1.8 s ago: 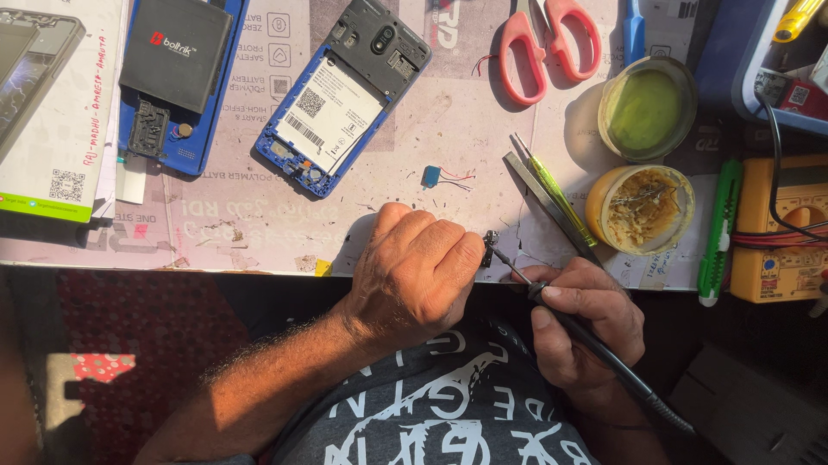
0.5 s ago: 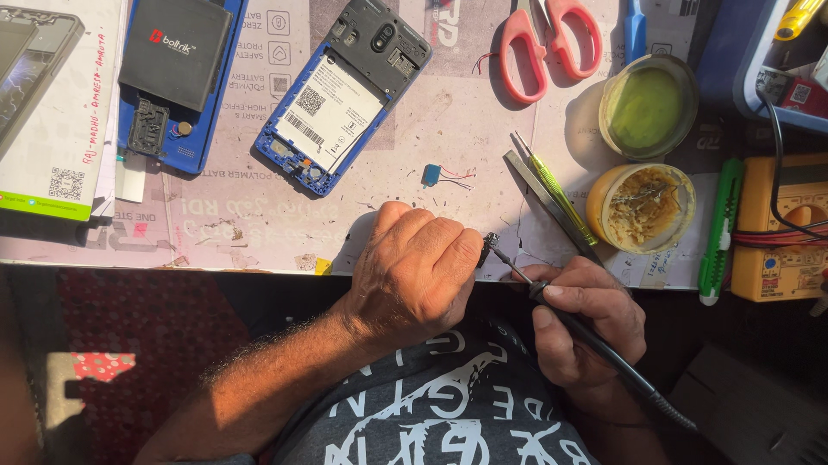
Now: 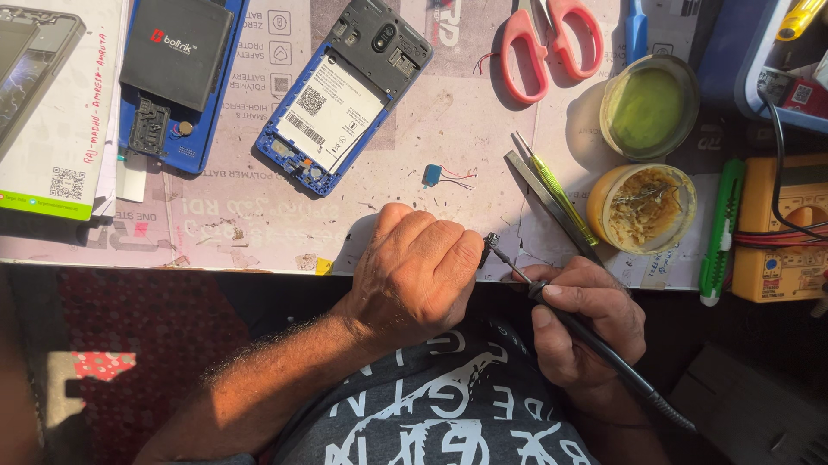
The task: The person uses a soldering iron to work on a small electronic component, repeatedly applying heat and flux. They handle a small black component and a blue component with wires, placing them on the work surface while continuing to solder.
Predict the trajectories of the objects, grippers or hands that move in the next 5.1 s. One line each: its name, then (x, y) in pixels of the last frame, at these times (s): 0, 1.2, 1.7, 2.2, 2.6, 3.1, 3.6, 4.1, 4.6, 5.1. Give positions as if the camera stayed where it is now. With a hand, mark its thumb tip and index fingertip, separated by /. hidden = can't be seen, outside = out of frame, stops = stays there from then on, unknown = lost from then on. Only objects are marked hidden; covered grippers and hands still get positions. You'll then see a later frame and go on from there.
soldering iron: (571, 320) (568, 319) (567, 318) (582, 320) (587, 322) (586, 328) (583, 329) (579, 329) (581, 332) (589, 334)
small blue component with wires: (431, 174) (431, 174) (431, 174) (431, 174) (431, 174) (431, 174) (431, 174) (431, 174) (435, 191) (440, 210)
left hand: (468, 252)/(471, 245) (471, 253)/(470, 245) (475, 254)/(471, 246) (474, 258)/(473, 246) (474, 252)/(477, 244) (447, 144)/(464, 137) (465, 119)/(480, 95) (438, 182)/(450, 152) (441, 187)/(442, 183) (449, 228)/(455, 216)
right hand: (545, 304)/(556, 286) (542, 305)/(552, 285) (541, 302)/(552, 284) (559, 309)/(572, 287) (564, 310)/(577, 289) (562, 309)/(581, 292) (559, 311)/(571, 295) (560, 315)/(573, 297) (558, 317)/(571, 299) (562, 329)/(586, 303)

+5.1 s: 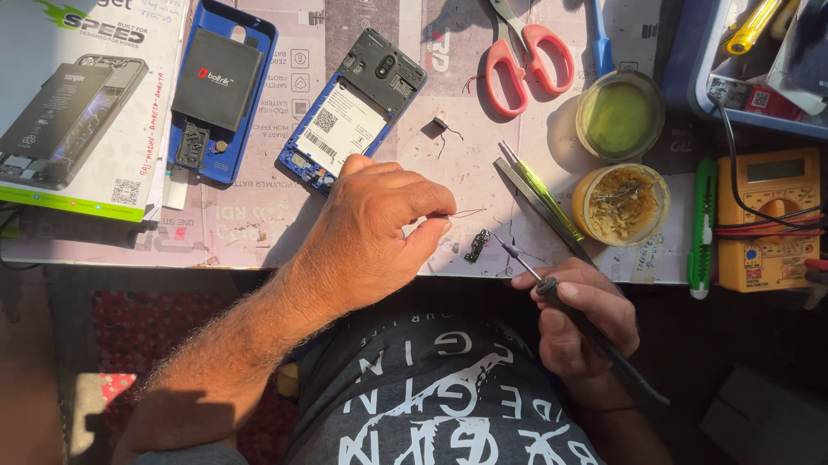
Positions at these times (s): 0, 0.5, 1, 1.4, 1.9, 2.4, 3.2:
soldering iron: (571, 313) (563, 288) (549, 286) (553, 282) (566, 285) (527, 289) (546, 300)
small blue component with wires: (437, 217) (452, 261) (454, 264) (456, 266) (452, 264) (458, 267) (468, 259)
left hand: (442, 225)/(446, 214) (450, 271)/(463, 260) (454, 281)/(463, 261) (452, 282)/(461, 266) (451, 277)/(458, 260) (453, 281)/(458, 264) (463, 272)/(464, 256)
right hand: (548, 311)/(565, 284) (504, 290)/(548, 272) (483, 290)/(532, 267) (485, 289)/(535, 262) (499, 288)/(549, 269) (478, 286)/(508, 274) (494, 281)/(535, 286)

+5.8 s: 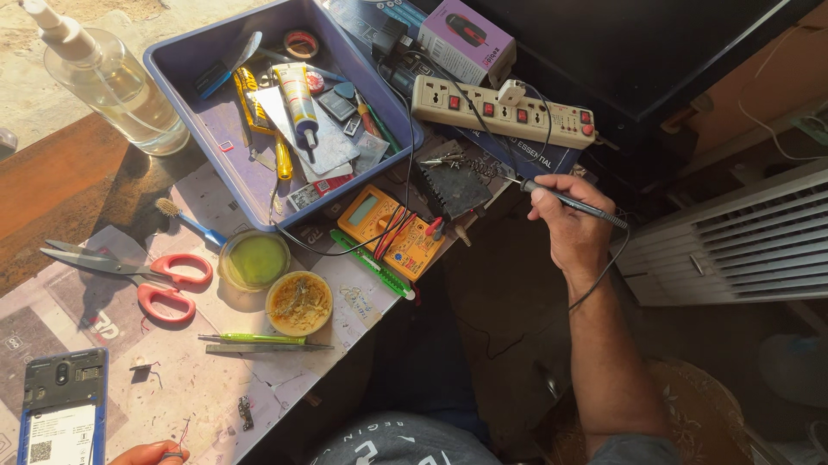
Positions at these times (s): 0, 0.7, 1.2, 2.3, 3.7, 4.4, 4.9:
soldering iron: (559, 196) (542, 208) hidden hidden hidden hidden hidden
small blue component with wires: (172, 455) (185, 446) (195, 452) (206, 463) (216, 460) (204, 462) outside
left hand: (181, 437)/(178, 438) (183, 450)/(181, 441) outside/(191, 453) outside/(205, 455) outside outside/(199, 454) outside
right hand: (535, 193)/(536, 182) (513, 203)/(518, 178) (380, 397)/(386, 365) (239, 458)/(217, 439) (233, 448)/(235, 447) outside/(215, 453) (230, 461)/(232, 456)

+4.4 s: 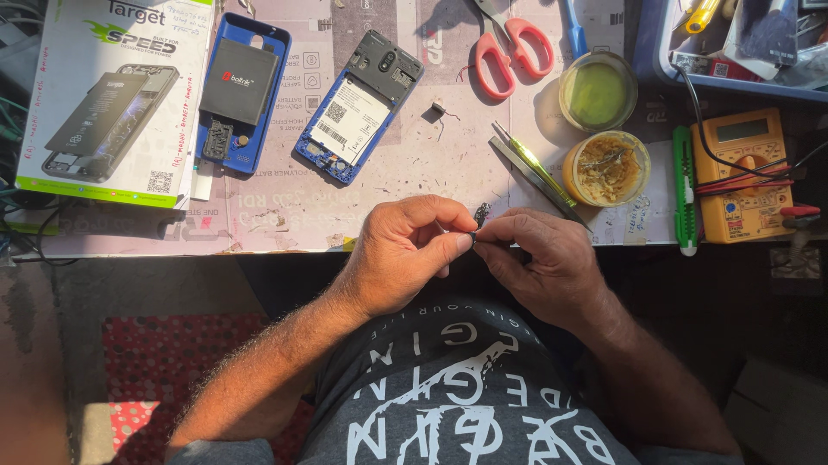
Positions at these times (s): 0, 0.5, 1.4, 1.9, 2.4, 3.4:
small blue component with wires: (472, 236) (471, 242) (470, 234) (469, 245) (469, 246) (468, 254)
left hand: (466, 244)/(473, 227) (462, 245)/(473, 230) (466, 241)/(467, 237) (458, 271)/(469, 234) (466, 257)/(462, 240) (450, 265)/(465, 246)
right hand: (479, 250)/(485, 237) (482, 252)/(483, 249) (475, 246)/(486, 232) (479, 252)/(487, 240) (475, 253)/(484, 238) (475, 266)/(482, 255)

